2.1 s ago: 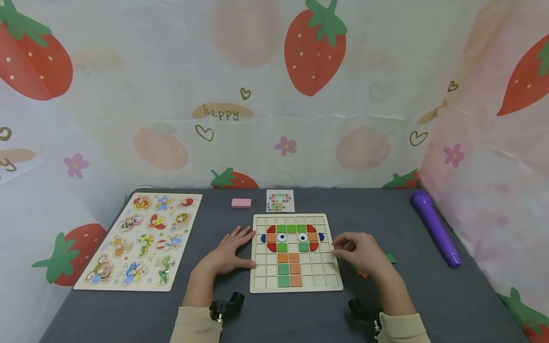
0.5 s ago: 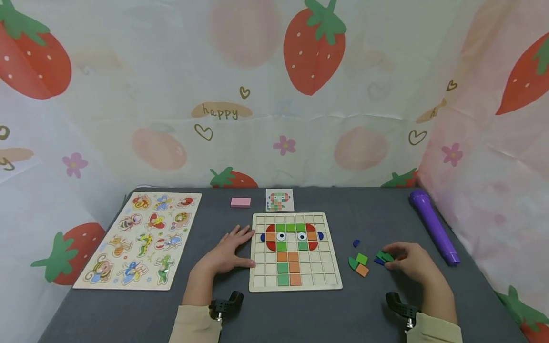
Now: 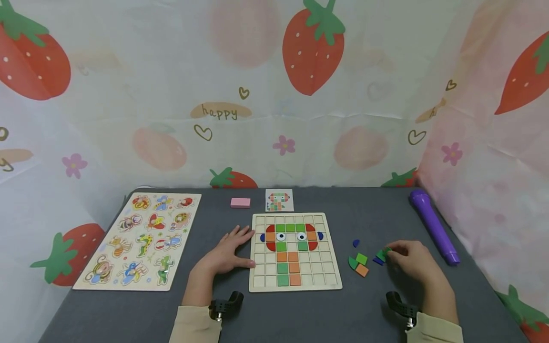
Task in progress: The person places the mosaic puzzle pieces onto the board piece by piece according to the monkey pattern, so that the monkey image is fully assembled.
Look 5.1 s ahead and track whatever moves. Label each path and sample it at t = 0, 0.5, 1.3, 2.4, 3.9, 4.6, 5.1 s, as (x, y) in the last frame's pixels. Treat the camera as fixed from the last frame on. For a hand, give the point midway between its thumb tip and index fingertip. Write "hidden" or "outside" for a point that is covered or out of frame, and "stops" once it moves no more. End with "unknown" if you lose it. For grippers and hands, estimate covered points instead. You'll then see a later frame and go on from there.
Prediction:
green quarter-circle tile: (385, 252) (371, 246) (334, 250) (303, 260) (305, 268) stops
right hand: (375, 246) (360, 239) (328, 242) (299, 254) (322, 248) (351, 249) (353, 255)

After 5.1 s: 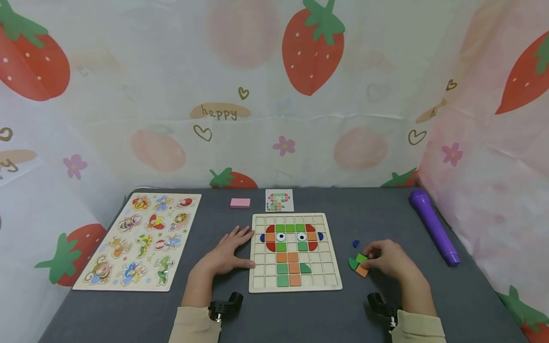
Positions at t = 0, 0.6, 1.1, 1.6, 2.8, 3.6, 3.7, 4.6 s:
light green square tile: (361, 258) (358, 254) (340, 248) (317, 246) (271, 266) stops
right hand: (353, 255) (350, 252) (334, 244) (311, 241) (270, 258) (273, 256) (279, 252) (333, 249)

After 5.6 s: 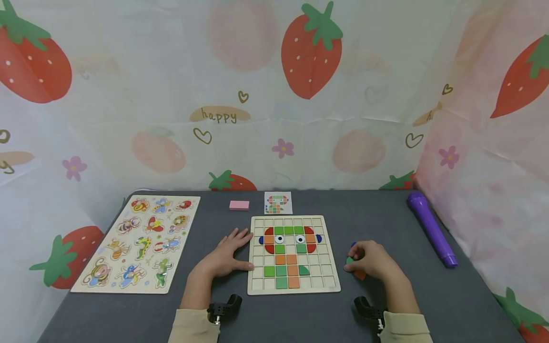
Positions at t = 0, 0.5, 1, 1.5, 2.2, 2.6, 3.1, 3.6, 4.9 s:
green quarter-circle tile: (349, 261) (343, 254) (321, 246) (298, 248) (273, 258) (270, 259) stops
right hand: (339, 257) (334, 250) (315, 240) (296, 242) (272, 249) (270, 250) (267, 253) (264, 256) (331, 253)

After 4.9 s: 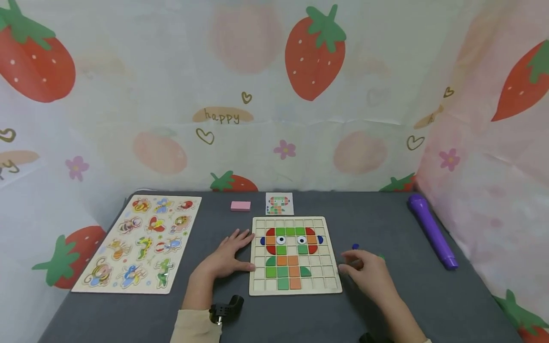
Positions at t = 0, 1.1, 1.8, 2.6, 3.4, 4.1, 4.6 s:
orange square tile: hidden (338, 270) (287, 277) (271, 283) stops
right hand: (332, 254) (331, 264) (283, 268) (267, 274) (305, 254) (361, 243) (369, 250)

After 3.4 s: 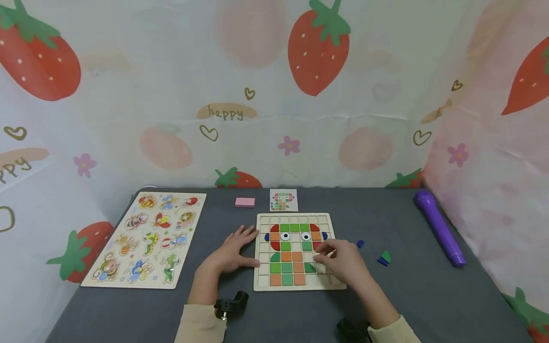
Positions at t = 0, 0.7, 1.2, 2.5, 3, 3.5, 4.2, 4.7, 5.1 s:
green quarter-circle tile: (386, 255) (386, 255) (387, 253) (367, 240) (339, 237) (306, 257) (266, 276) (263, 280) (263, 279)
right hand: (310, 251) (366, 240) (374, 247) (353, 236) (329, 233) (300, 252) (264, 266) stops

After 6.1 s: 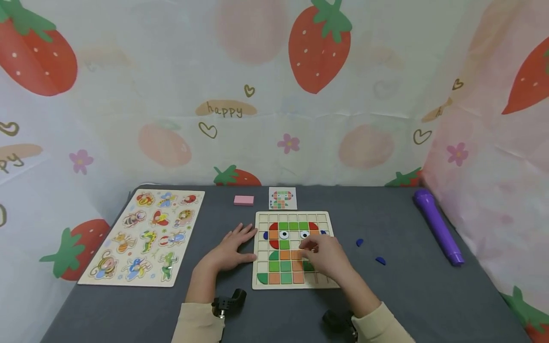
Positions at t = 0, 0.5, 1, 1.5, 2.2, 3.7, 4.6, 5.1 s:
blue semicircle tile: (359, 242) (359, 242) (359, 242) (360, 243) (333, 240) (260, 269) stops
right hand: (294, 246) (330, 236) (343, 238) (348, 239) (324, 238) (258, 256) (273, 245) (309, 235)

